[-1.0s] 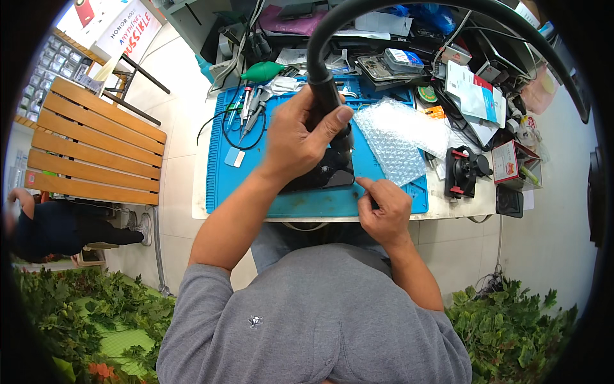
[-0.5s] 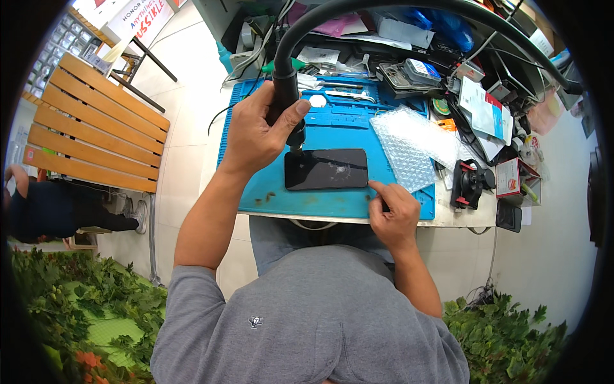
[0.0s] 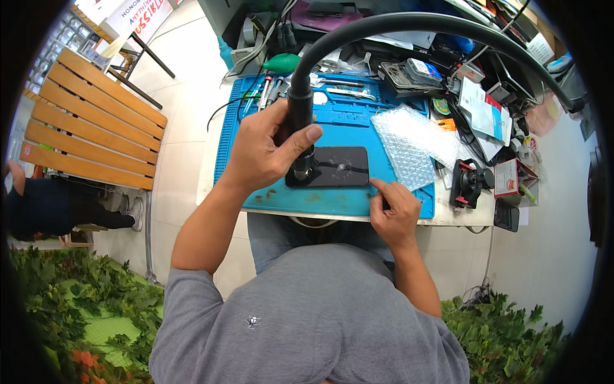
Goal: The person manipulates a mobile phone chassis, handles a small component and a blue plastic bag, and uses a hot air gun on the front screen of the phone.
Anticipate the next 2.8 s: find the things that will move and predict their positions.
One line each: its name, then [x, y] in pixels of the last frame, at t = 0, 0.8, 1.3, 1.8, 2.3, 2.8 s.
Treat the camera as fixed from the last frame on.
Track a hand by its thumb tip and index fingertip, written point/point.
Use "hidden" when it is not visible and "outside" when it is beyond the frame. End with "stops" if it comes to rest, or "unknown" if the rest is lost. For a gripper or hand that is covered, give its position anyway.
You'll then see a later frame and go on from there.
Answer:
black hot air gun with hose: [301, 131] [342, 102] [282, 105] [320, 136] [362, 116] [298, 100]
left hand: [320, 131]/[305, 121] [362, 103]/[349, 97] [300, 102]/[288, 95] [338, 142]/[329, 127] [382, 118]/[370, 110] [318, 97]/[306, 93]

